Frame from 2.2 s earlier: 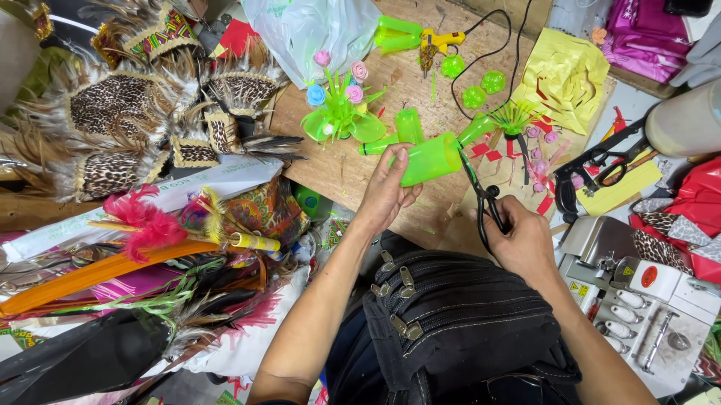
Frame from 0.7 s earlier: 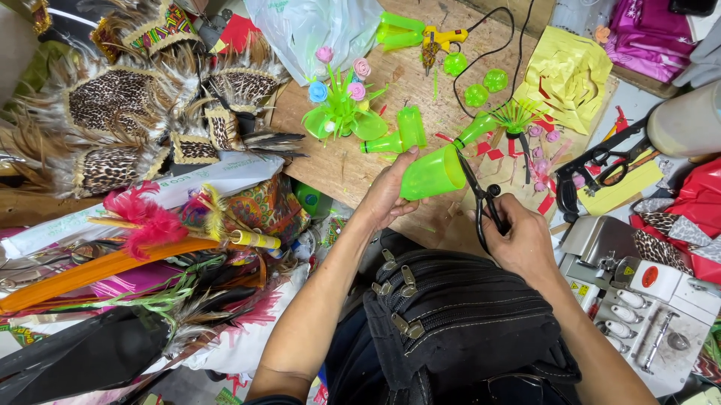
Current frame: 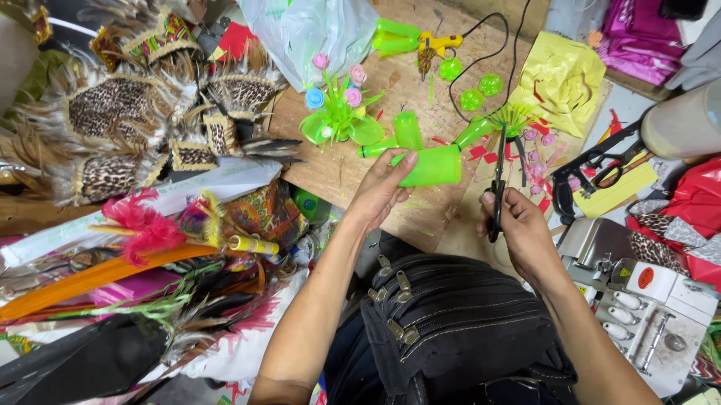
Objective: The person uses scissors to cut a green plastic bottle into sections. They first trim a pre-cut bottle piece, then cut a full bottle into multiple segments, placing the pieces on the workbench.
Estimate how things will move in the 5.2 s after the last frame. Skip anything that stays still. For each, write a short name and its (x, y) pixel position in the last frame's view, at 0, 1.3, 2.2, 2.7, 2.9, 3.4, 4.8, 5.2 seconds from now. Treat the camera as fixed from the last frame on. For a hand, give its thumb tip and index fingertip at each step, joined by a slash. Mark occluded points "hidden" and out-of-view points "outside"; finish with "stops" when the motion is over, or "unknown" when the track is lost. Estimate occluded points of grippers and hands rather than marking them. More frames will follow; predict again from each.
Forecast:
black scissors: (498, 189) (449, 213) (455, 213) (452, 200) stops
green plastic bottle section: (429, 166) hidden (419, 97) (416, 92) (421, 93) (412, 98) (419, 106) (418, 109)
right hand: (486, 196)/(482, 206) (450, 232)/(452, 223) (456, 227)/(434, 240) (450, 217)/(429, 227) (453, 215)/(430, 224) (451, 220)/(430, 224) stops

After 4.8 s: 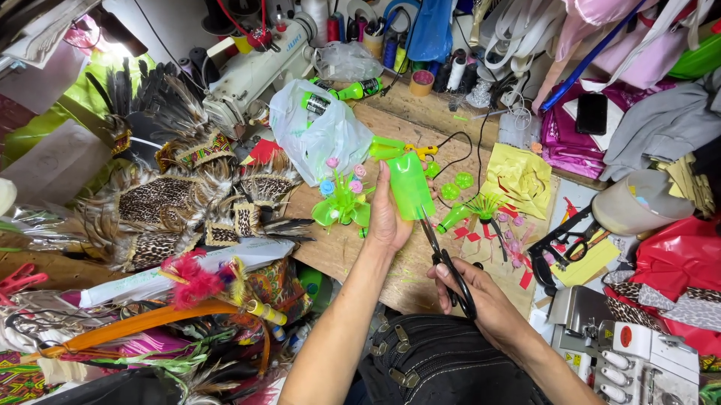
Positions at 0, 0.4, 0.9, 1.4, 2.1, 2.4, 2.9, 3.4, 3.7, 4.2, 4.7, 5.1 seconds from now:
green plastic bottle section: (410, 187) (409, 189) (422, 195) (422, 198) (421, 198) (421, 198) (428, 201) (430, 207) (435, 214) (437, 216) (437, 214) (410, 184)
left hand: (382, 164)/(412, 155) (380, 166)/(413, 157) (393, 173)/(427, 170) (395, 175)/(424, 172) (396, 176)/(422, 172) (394, 174)/(422, 171) (404, 177)/(425, 173) (407, 182)/(430, 178) (415, 187)/(436, 187) (416, 189)/(435, 189) (421, 188)/(428, 181) (377, 166)/(405, 157)
right hand: (439, 270)/(426, 280) (439, 271)/(427, 279) (442, 269)/(429, 276) (442, 270)/(430, 278) (441, 272)/(432, 281) (440, 275)/(441, 285) (442, 267)/(438, 279) (442, 268)/(443, 281) (445, 264)/(439, 275) (446, 267)/(443, 280) (443, 263)/(438, 279) (440, 270)/(439, 287)

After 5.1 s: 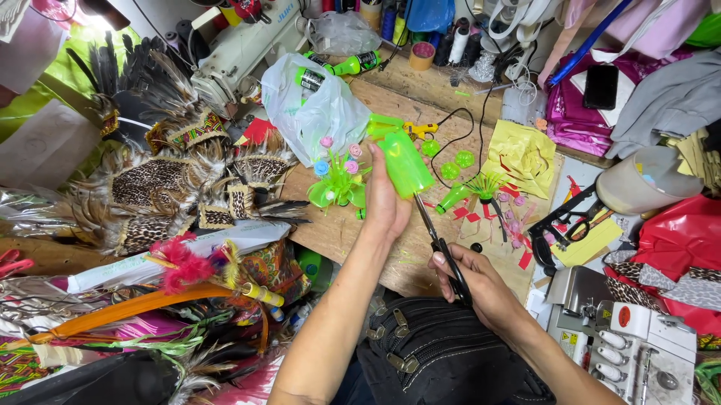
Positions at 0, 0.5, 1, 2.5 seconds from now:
green plastic bottle section: (406, 164) (406, 163) (415, 168) (422, 171)
left hand: (370, 146)/(400, 136) (382, 143)/(401, 134) (391, 147)/(412, 140) (404, 164)/(384, 142)

